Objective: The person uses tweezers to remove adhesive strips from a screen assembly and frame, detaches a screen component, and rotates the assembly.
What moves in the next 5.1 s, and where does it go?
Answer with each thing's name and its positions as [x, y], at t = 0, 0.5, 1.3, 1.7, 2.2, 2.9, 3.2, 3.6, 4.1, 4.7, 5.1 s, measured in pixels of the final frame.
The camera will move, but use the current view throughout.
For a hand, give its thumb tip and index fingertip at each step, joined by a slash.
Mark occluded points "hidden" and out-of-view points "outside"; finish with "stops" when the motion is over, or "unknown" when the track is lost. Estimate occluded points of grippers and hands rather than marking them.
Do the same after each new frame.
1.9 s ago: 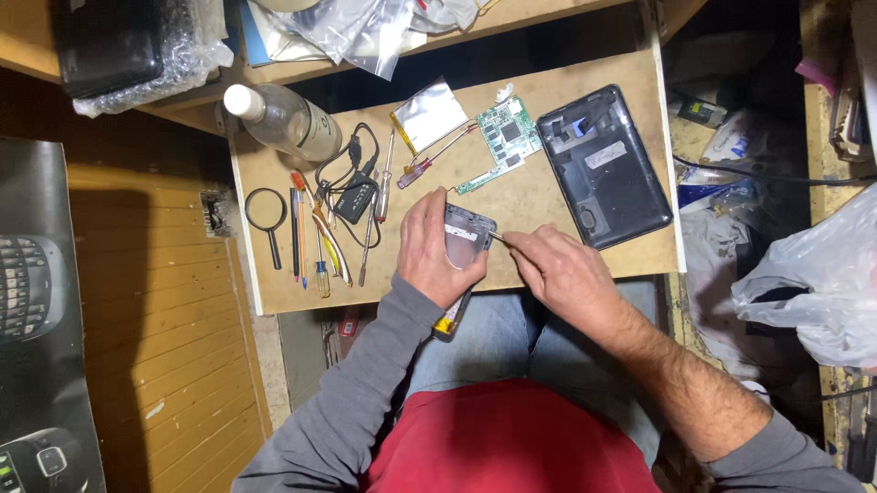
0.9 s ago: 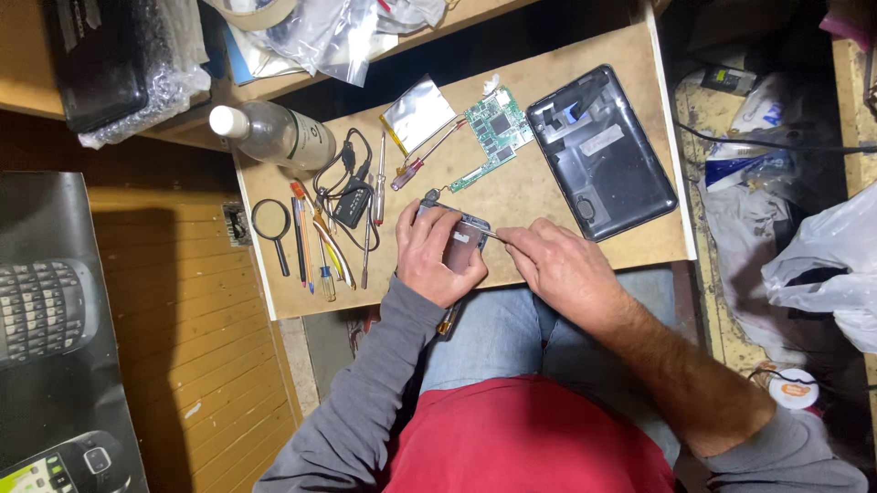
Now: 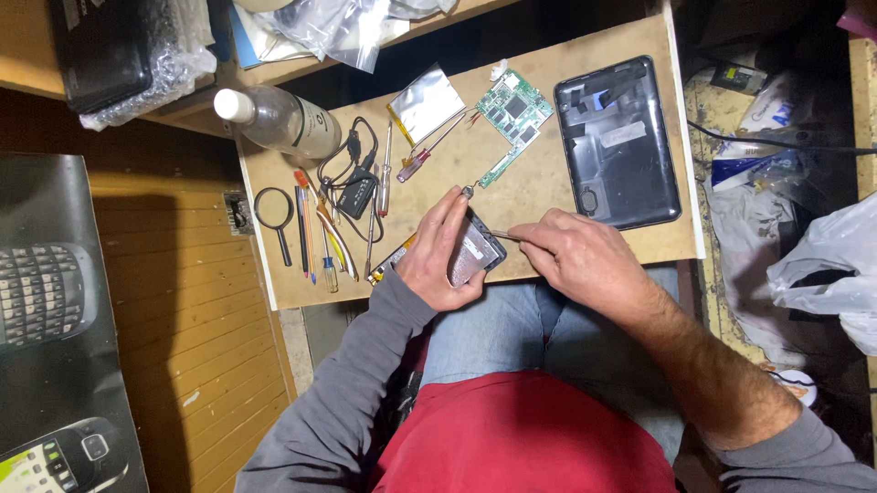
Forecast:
LCD screen panel with silver back: [441, 262] [435, 261] [433, 253] [433, 251] [432, 253] [429, 245] [436, 247] [429, 244] [429, 253] [447, 250] [447, 250]
black tablet frame with clear glass: [445, 260] [439, 259] [436, 252] [437, 249] [436, 252] [436, 241] [442, 243] [435, 241] [433, 255] [451, 246] [451, 246]
small flat screwdriver prying tool: [510, 237] [501, 239] [499, 242] [496, 240] [496, 235] [515, 240] [515, 238] [503, 240] [502, 249] [497, 238] [491, 236]
left hand: [484, 269]/[468, 197] [479, 276]/[466, 201] [479, 270]/[444, 201] [478, 270]/[443, 199] [476, 273]/[443, 199] [471, 268]/[421, 181] [475, 267]/[424, 184] [465, 257]/[405, 181] [471, 235]/[395, 181] [474, 223]/[417, 187] [462, 219]/[414, 193]
right hand: [522, 246]/[513, 237] [515, 250]/[507, 239] [505, 249]/[499, 237] [505, 254]/[496, 241] [510, 247]/[501, 235] [487, 253]/[492, 238] [496, 249]/[492, 248] [510, 253]/[493, 238] [513, 270]/[501, 252] [516, 266]/[497, 248] [502, 272]/[487, 250]

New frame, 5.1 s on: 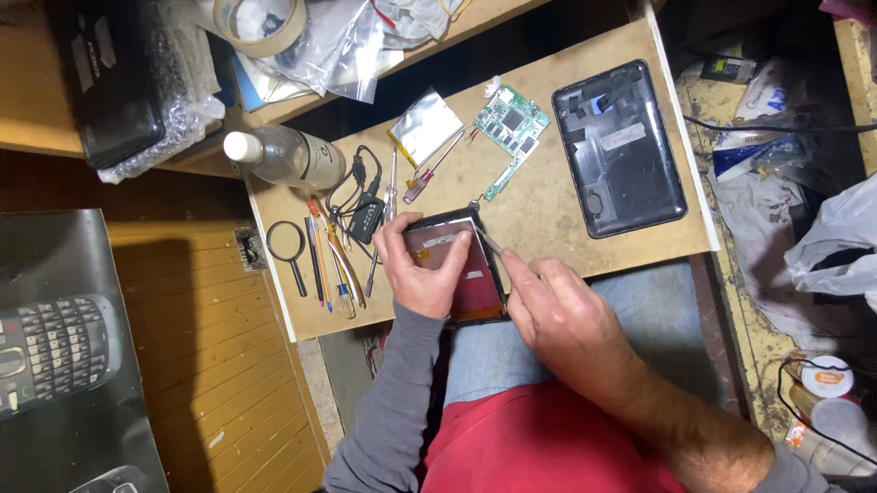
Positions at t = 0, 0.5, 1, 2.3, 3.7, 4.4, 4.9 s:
LCD screen panel with silver back: [456, 268] [449, 283] [460, 299] [481, 310] [475, 307] [483, 305] [483, 307]
black tablet frame with clear glass: [460, 264] [449, 276] [461, 292] [480, 304] stops
small flat screwdriver prying tool: [499, 251] [499, 277] [496, 289] [543, 299] [505, 303] [516, 284] [507, 291]
left hand: [468, 236]/[419, 217] [443, 258]/[418, 252] [435, 281]/[442, 265] [472, 303]/[472, 284] [471, 297]/[473, 276] [474, 302]/[478, 276] [475, 299]/[482, 277]
right hand: [513, 286]/[496, 265] [530, 313]/[509, 284] [533, 323]/[510, 298] [548, 303]/[522, 295] [534, 350]/[503, 315] [567, 299]/[513, 281] [544, 312]/[511, 299]

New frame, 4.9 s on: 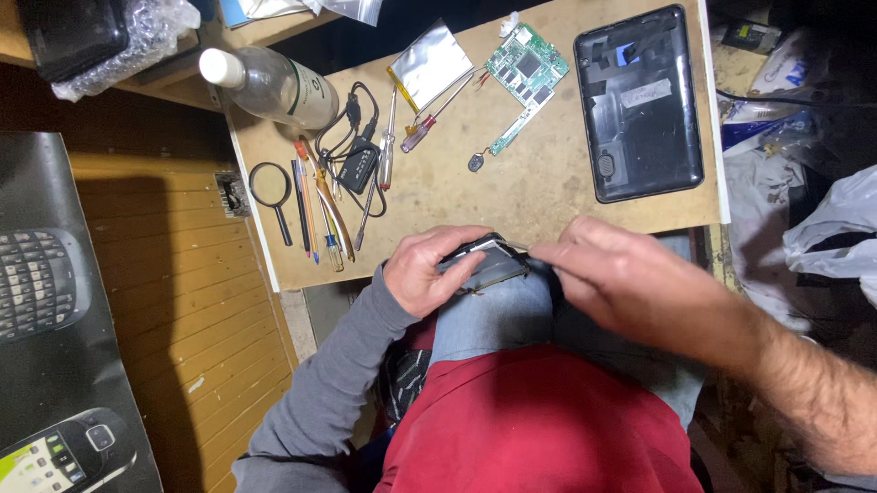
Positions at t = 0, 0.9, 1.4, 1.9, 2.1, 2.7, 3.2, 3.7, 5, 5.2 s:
LCD screen panel with silver back: [489, 266] [493, 269] [496, 274] [498, 267] [502, 268] [509, 275] [495, 272] [500, 276] [489, 276] [490, 277]
black tablet frame with clear glass: [489, 260] [493, 264] [500, 269] [504, 263] [508, 263] [516, 270] [518, 273] [519, 274] [500, 262] [505, 262]
small flat screwdriver prying tool: [521, 249] [525, 250] [521, 261] [529, 247] [529, 247] [541, 257] [543, 256] [604, 242] [579, 271] [580, 281]
left hand: [482, 256]/[491, 234] [487, 263]/[497, 241] [481, 266]/[489, 253] [478, 258]/[496, 245] [499, 260]/[502, 240] [510, 260]/[509, 247] [514, 267]/[501, 255] [523, 272]/[512, 259] [534, 300]/[474, 217] [530, 302]/[478, 220]
right hand: [559, 274]/[524, 258] [565, 261]/[532, 248] [570, 280]/[531, 266] [566, 260]/[536, 249] [560, 261]/[535, 250] [566, 270]/[540, 255] [566, 269]/[538, 251] [558, 263]/[553, 226] [538, 268]/[532, 268] [536, 276]/[531, 267]

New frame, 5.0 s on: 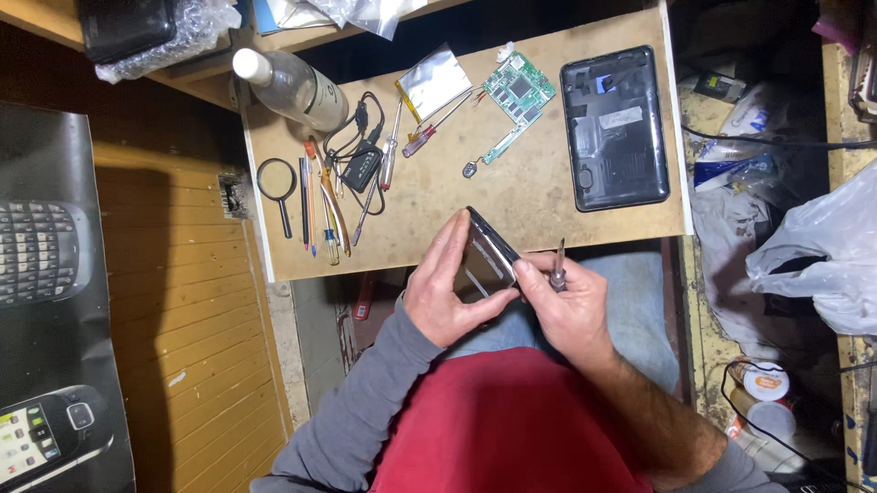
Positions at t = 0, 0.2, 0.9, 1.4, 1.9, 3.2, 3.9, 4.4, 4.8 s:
LCD screen panel with silver back: [478, 267] [479, 269] [488, 276] [483, 259] [494, 213] [481, 222] [478, 224] stops
black tablet frame with clear glass: [489, 255] [494, 255] [513, 269] [502, 252] [507, 212] [491, 219] [488, 222] stops
small flat screwdriver prying tool: [559, 267] [560, 276] [542, 242] [554, 226] [565, 222] [532, 219] [547, 227] [514, 233] [514, 229]
left hand: [518, 292]/[468, 212] [514, 294]/[472, 213] [515, 301]/[493, 223] [512, 290]/[507, 224] [515, 231]/[506, 221] [512, 176]/[493, 169] [509, 175]/[490, 168] [511, 167]/[491, 166] [516, 176]/[492, 170]
right hand: [523, 263]/[517, 263] [520, 270]/[516, 263] [518, 253]/[515, 267] [519, 236]/[518, 240] [530, 230]/[522, 225] [504, 239]/[502, 224] [553, 243]/[544, 224] [534, 249]/[522, 239] [528, 243]/[527, 232]

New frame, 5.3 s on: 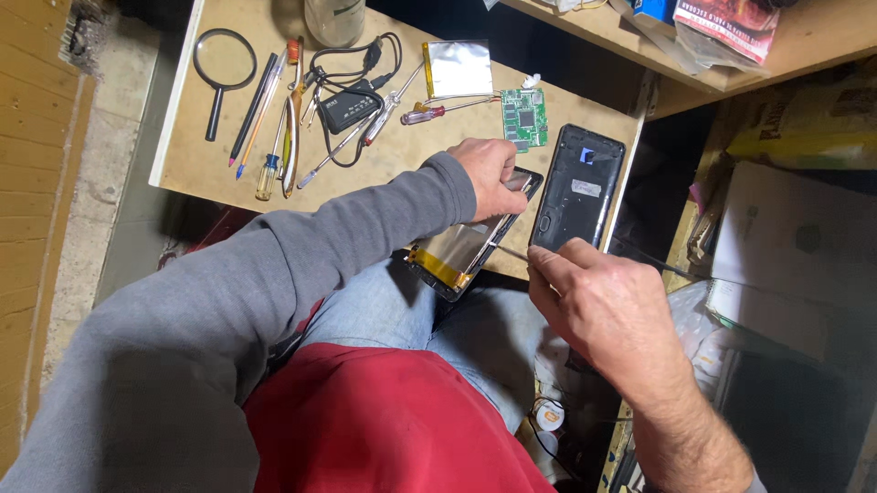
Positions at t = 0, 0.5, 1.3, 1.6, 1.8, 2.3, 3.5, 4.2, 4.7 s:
small flat screwdriver prying tool: [519, 256] [524, 254] [523, 262] [525, 262] [526, 262] [529, 265] [513, 235] [514, 258] [512, 249]
left hand: [521, 199]/[499, 181] [526, 196]/[512, 155] [528, 191]/[522, 162] [526, 192]/[516, 161] [523, 187]/[516, 161] [516, 197]/[504, 164] [522, 199]/[504, 163] [520, 203]/[508, 177] [509, 200]/[510, 177]
right hand: [536, 278]/[534, 265] [536, 277]/[534, 257] [537, 283]/[532, 266] [536, 284]/[534, 270] [535, 284]/[533, 267] [538, 283]/[536, 268] [526, 255]/[532, 253] [527, 268]/[536, 273] [510, 258]/[539, 266]

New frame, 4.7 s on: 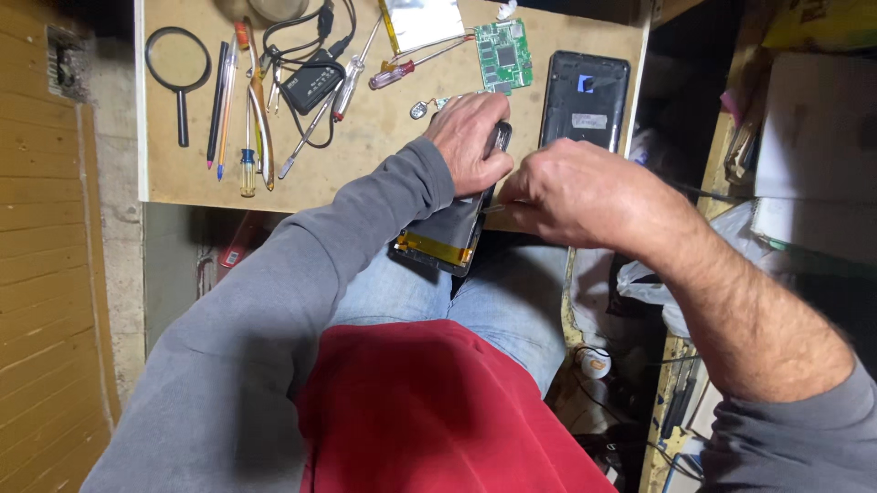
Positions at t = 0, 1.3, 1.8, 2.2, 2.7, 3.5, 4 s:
LCD screen panel with silver back: [447, 208] [443, 184] [408, 170] [394, 165] [380, 135] [383, 164] [336, 148]
black tablet frame with clear glass: [456, 205] [468, 188] [457, 186] [461, 187] [461, 173] [478, 165] [478, 165]
small flat screwdriver prying tool: [499, 207] [514, 199] [512, 198] [513, 194] [510, 179] [452, 196] [413, 182]
left hand: [496, 153]/[493, 127] [477, 133]/[509, 109] [407, 114]/[409, 77] [365, 114]/[376, 101] [317, 86]/[326, 65] [325, 127]/[333, 111] [270, 139]/[270, 112]
right hand: [497, 217]/[531, 221] [483, 209]/[486, 196] [485, 205]/[485, 194] [488, 204]/[489, 192] [494, 193]/[501, 179] [425, 214]/[428, 209] [389, 197]/[392, 194]

